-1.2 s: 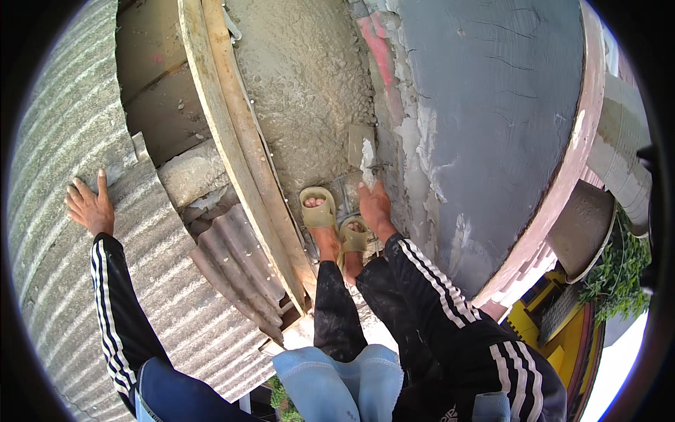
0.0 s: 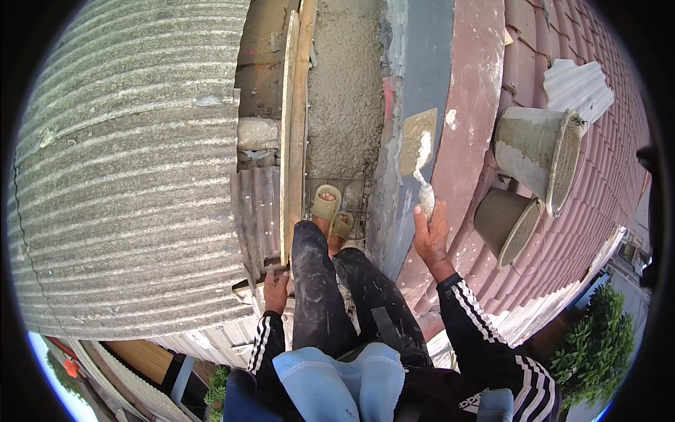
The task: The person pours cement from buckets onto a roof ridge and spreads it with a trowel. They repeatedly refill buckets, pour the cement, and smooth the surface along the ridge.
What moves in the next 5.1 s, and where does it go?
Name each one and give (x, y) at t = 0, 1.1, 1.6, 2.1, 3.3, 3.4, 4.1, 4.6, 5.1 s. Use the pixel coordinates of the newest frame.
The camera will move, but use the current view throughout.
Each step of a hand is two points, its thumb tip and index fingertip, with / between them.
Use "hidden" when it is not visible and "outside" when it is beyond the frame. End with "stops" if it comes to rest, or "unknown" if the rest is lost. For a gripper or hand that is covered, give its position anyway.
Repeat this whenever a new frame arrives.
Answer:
cement-covered trowel: (421, 156) (348, 209) (325, 212) (323, 207) stops
large pale cement bucket: (538, 154) (538, 154) (538, 154) (538, 154) (535, 149) (538, 151) (363, 274) (252, 273) (218, 320)
small dark cement bucket: (507, 226) (507, 226) (507, 226) (507, 226) (184, 339) (187, 340) (273, 368) (311, 403) (357, 409)
left hand: (285, 274)/(272, 265) (300, 300)/(296, 298) (303, 289)/(299, 281) (365, 223)/(363, 199) (166, 369)/(179, 366) (169, 368)/(182, 366) (256, 393)/(263, 396) outside outside
right hand: (416, 207)/(423, 203) (341, 216)/(337, 222) (309, 236)/(311, 239) (487, 279)/(497, 287) (612, 183)/(608, 189) (619, 188)/(614, 193) outside (165, 336)/(173, 312) (148, 363)/(152, 347)

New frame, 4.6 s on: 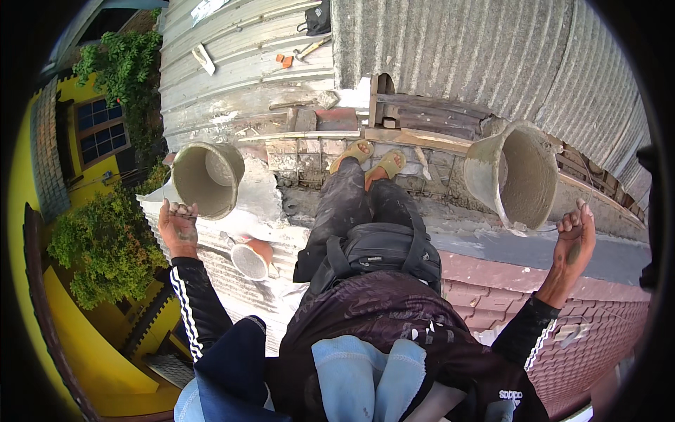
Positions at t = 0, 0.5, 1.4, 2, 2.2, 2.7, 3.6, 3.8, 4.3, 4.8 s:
large pale cement bucket: (512, 176) (487, 126) (304, 122) (264, 154) (238, 136) (216, 125) (185, 132) (178, 130) (166, 128) (147, 122)
small dark cement bucket: (207, 179) (221, 243) (219, 207) (207, 123) (202, 92) (167, 101) (153, 109) (148, 108) (137, 110) (120, 109)
left hand: (166, 198)/(176, 207) (174, 284)/(184, 288) (175, 232)/(179, 227) (187, 149)/(185, 143) (174, 174)/(161, 170) (248, 211)/(242, 214) (184, 198)/(185, 218) (188, 197)/(187, 218) stops
right hand: (589, 210)/(580, 199) (581, 138)/(570, 130) (271, 82)/(283, 99) (215, 142)/(218, 142) (194, 113)/(197, 115) (167, 94)/(170, 94) (151, 112)/(153, 112) (146, 112)/(147, 113) (133, 107)/(133, 107) (119, 101)/(119, 103)

